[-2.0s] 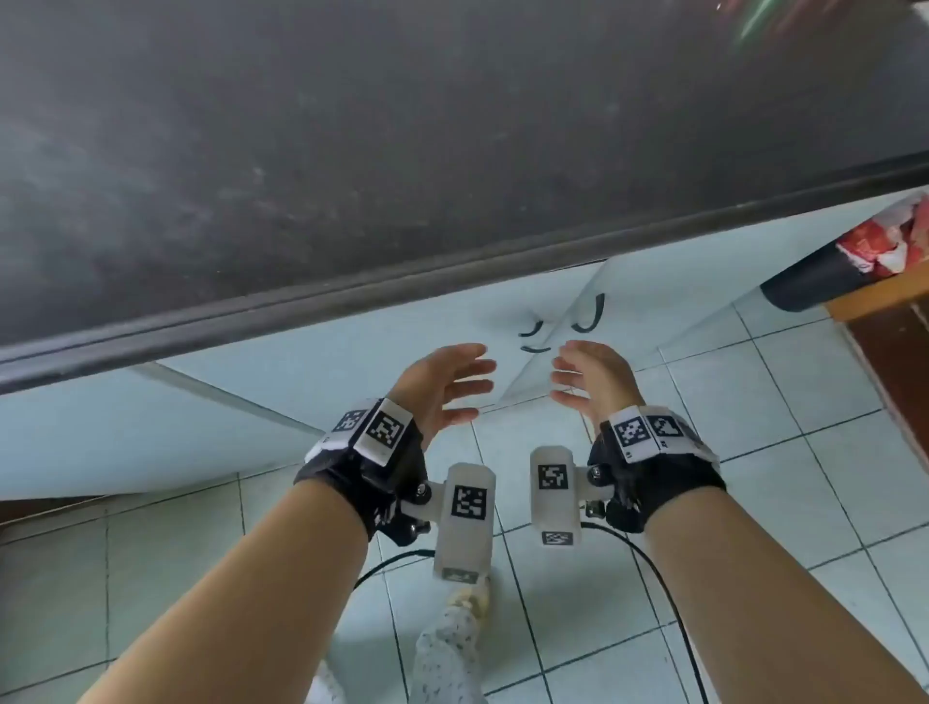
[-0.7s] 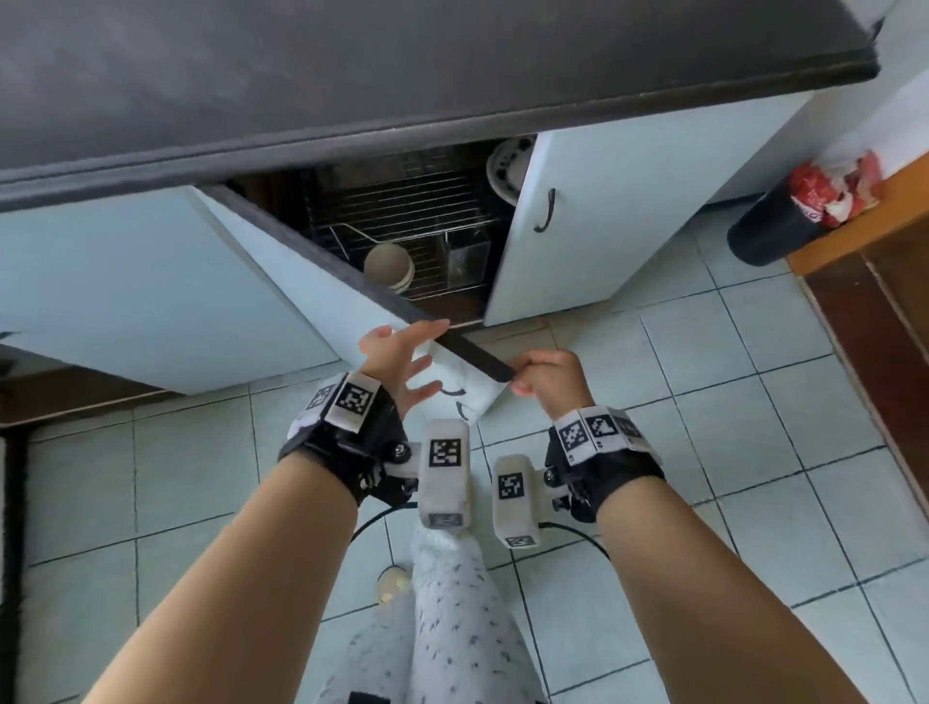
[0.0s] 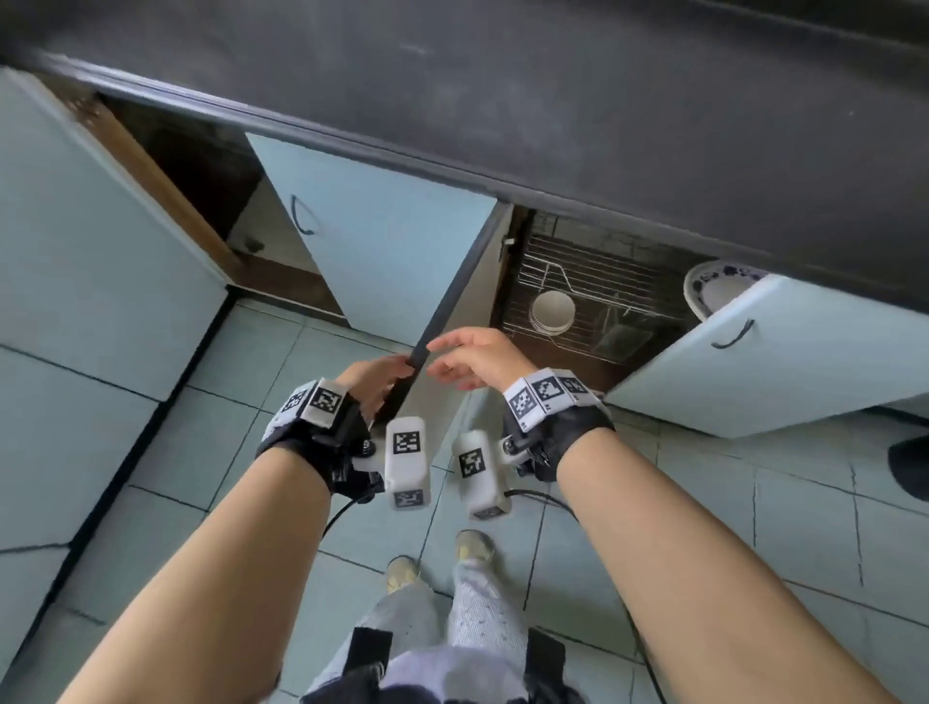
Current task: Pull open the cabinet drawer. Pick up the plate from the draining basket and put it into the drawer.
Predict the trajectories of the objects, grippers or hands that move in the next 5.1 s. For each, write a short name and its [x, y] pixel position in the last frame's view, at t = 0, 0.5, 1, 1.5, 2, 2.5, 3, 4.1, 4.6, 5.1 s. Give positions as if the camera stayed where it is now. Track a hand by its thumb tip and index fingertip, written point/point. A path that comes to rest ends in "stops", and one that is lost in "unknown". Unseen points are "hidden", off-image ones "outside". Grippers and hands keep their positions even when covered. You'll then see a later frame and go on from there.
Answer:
pale blue cabinet door with broken handle: [450, 319] [429, 297] stops
left hand: [411, 373]/[427, 370] outside outside outside outside outside outside outside outside outside
right hand: [442, 365]/[423, 356] [42, 174]/[2, 157] outside outside outside outside outside outside outside outside

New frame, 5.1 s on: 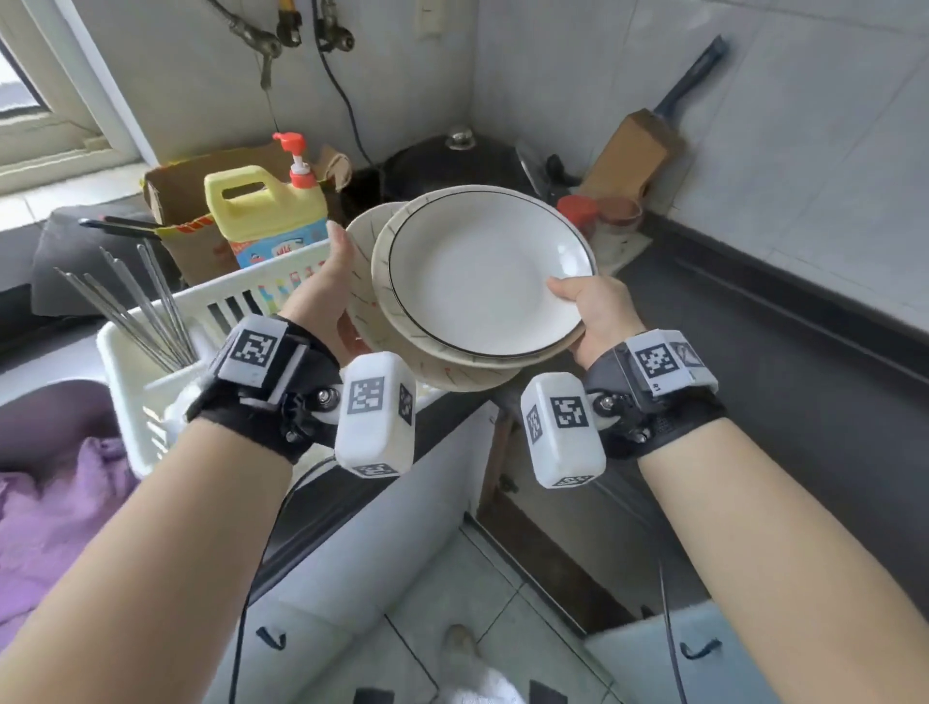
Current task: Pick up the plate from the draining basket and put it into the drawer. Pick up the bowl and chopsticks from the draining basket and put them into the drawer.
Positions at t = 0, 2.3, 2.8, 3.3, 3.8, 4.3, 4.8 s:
white plate with black rim: [489, 271] outside outside outside outside hidden hidden
cream plate with striped rim: [476, 287] outside hidden hidden hidden hidden hidden
larger cream plate with striped rim: [428, 327] outside hidden hidden hidden hidden hidden
left hand: [348, 228]/[380, 272] outside unknown
right hand: [536, 285]/[547, 277] outside unknown

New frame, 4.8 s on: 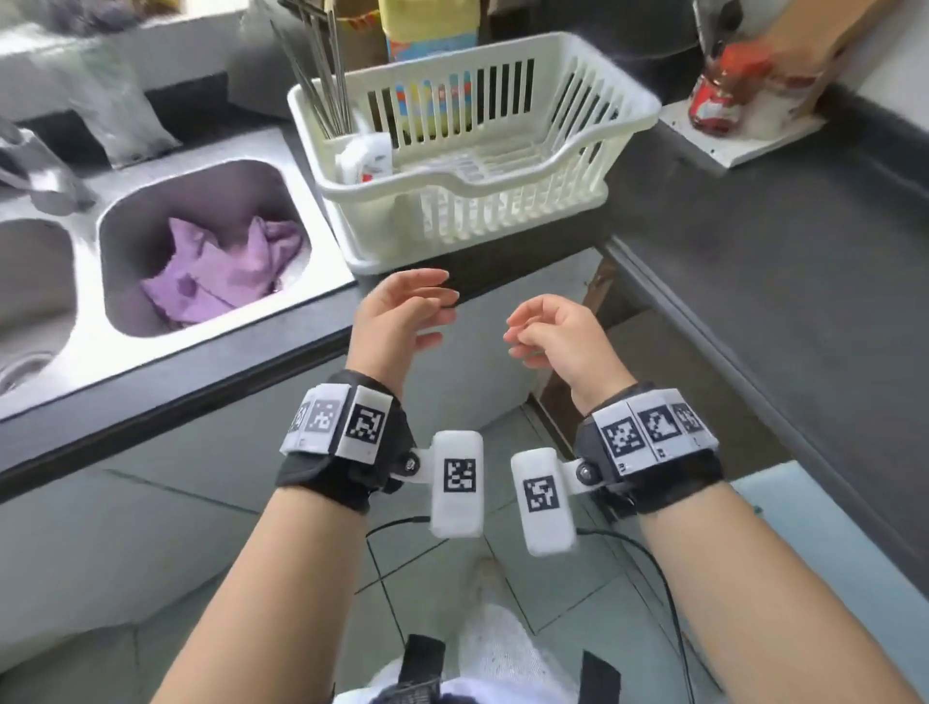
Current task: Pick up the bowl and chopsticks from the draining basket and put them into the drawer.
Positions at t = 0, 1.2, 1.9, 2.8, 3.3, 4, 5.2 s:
small white bowl with red flower: [364, 158] outside [196, 49] [211, 17] outside hidden outside
bunch of metal chopsticks: [319, 80] hidden [279, 36] outside [650, 66] hidden hidden
left hand: [435, 302]/[452, 275] outside/[342, 17] [194, 71]/[205, 73] [219, 57]/[222, 42] [454, 35]/[484, 21] unknown
right hand: [525, 332]/[511, 325] [320, 44]/[334, 41] [275, 85]/[313, 72] outside/[332, 4] outside/[689, 17] unknown

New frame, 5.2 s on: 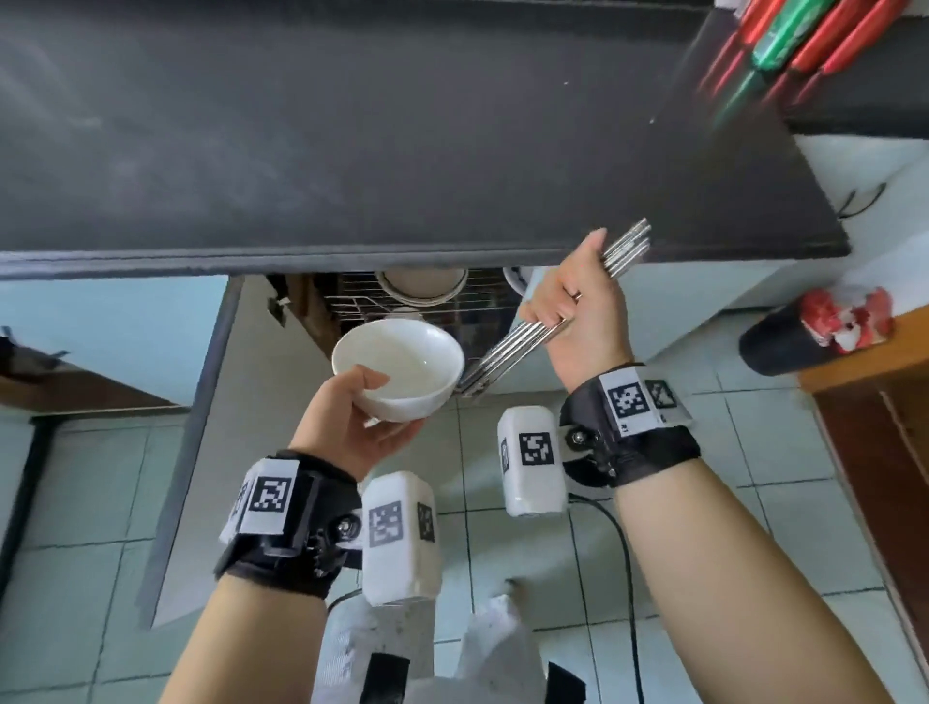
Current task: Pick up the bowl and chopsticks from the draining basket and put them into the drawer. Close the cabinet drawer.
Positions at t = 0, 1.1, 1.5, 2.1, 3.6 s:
pale blue cabinet door with broken handle: [239, 428] [239, 428] [239, 428] [239, 428] [332, 388]
small white bowl with red flower: [398, 369] [398, 326] stops
bunch of metal chopsticks: [556, 311] [442, 337] [464, 313] hidden hidden
left hand: [389, 383]/[397, 363] [394, 329]/[388, 327] unknown
right hand: [592, 224]/[583, 294] [435, 334]/[435, 333] [452, 306]/[450, 314] [466, 332]/[477, 321] [408, 442]/[406, 474]

